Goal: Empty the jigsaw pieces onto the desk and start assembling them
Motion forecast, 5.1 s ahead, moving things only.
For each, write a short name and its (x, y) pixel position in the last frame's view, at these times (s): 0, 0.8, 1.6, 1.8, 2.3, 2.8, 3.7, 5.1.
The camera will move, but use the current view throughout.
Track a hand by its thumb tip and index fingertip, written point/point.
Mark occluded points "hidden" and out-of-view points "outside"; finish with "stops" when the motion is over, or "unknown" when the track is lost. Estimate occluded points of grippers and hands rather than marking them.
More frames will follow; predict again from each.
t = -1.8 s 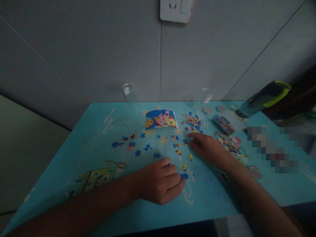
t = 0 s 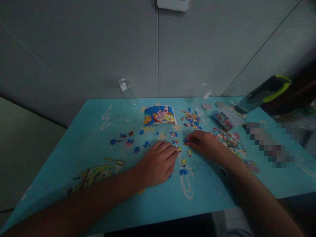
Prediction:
yellow and blue jigsaw piece: hidden hidden (160, 181) (160, 181) (160, 181) (160, 181) (160, 181) (160, 159)
blue jigsaw piece: hidden (164, 158) (164, 158) (164, 158) (166, 159) (165, 169) (167, 170) hidden
left hand: (176, 164)/(182, 155) (186, 202)/(187, 192) (143, 153)/(147, 150) (146, 161)/(154, 157) (155, 166)/(156, 159) (150, 157)/(153, 156) (121, 128)/(123, 128) (158, 165)/(160, 149)
right hand: (188, 143)/(188, 143) (189, 142)/(188, 143) (189, 141)/(188, 141) (186, 142)/(183, 141) (169, 163)/(164, 157) (175, 161)/(169, 158) (173, 171)/(167, 169) (162, 160)/(160, 156)

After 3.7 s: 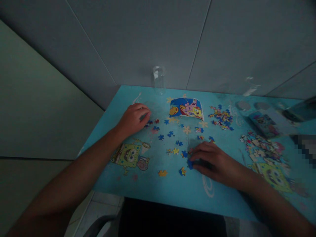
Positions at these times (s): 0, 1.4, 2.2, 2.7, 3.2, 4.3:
yellow and blue jigsaw piece: (183, 171) (184, 151) (184, 152) (183, 153) (182, 153) (177, 174)
left hand: (150, 114)/(151, 115) (182, 156)/(186, 141) (180, 154)/(186, 150) (183, 159)/(182, 153) (182, 157)/(177, 155) (158, 173)/(156, 160)
right hand: (196, 166)/(190, 162) (187, 152)/(185, 148) (188, 151)/(185, 150) (188, 151)/(185, 144) (186, 154)/(182, 151) (181, 173)/(176, 172)

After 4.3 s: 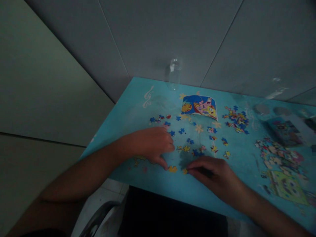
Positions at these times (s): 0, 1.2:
left hand: (167, 168)/(166, 155) (174, 157)/(171, 157)
right hand: (191, 171)/(187, 170) (190, 178)/(186, 176)

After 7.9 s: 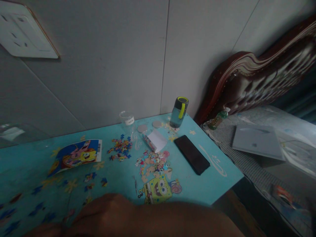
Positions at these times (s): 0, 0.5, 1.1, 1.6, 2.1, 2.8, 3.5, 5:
orange-yellow jigsaw piece: hidden (86, 206) (59, 190) (85, 178) (81, 188) (78, 195) (73, 199) outside
right hand: outside (88, 218)/(84, 213) (67, 191)/(62, 190) (92, 183)/(89, 179) (91, 191)/(85, 186) (88, 197)/(82, 194) (83, 200)/(79, 197) outside

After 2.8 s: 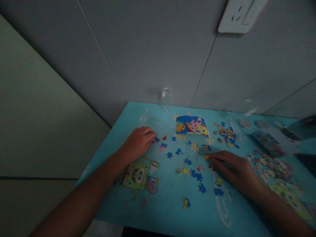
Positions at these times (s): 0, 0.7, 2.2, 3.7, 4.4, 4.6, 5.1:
orange-yellow jigsaw piece: (206, 157) (205, 159) (190, 194) (195, 193) stops
left hand: (153, 137)/(157, 136) (154, 140)/(156, 135) (182, 174)/(187, 171) (209, 168)/(214, 167) (213, 175)/(217, 177) (214, 174)/(216, 174) (213, 174)/(214, 167)
right hand: (215, 164)/(209, 158) (215, 165)/(208, 160) (195, 197)/(189, 195) (223, 159)/(220, 159) (223, 165)/(216, 164) (222, 166)/(214, 159) (227, 175)/(225, 170)

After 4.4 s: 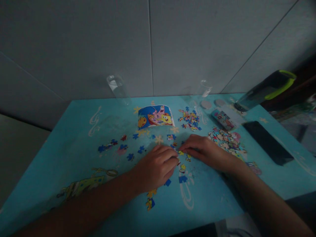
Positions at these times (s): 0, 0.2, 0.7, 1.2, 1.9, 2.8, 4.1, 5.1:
small yellow jigsaw piece: (188, 158) (188, 158) hidden hidden (183, 153) (183, 159) (184, 160) (185, 163)
left hand: (176, 165)/(180, 165) (176, 164)/(179, 162) (176, 163)/(177, 156) (177, 165)/(174, 160) (173, 162)/(177, 160) (177, 176)/(182, 171) stops
right hand: (184, 152)/(179, 152) (183, 153)/(176, 148) (189, 161)/(187, 155) (181, 158)/(179, 157) (185, 156)/(182, 152) (186, 159)/(179, 159) (193, 163)/(187, 162) (189, 161)/(183, 162)

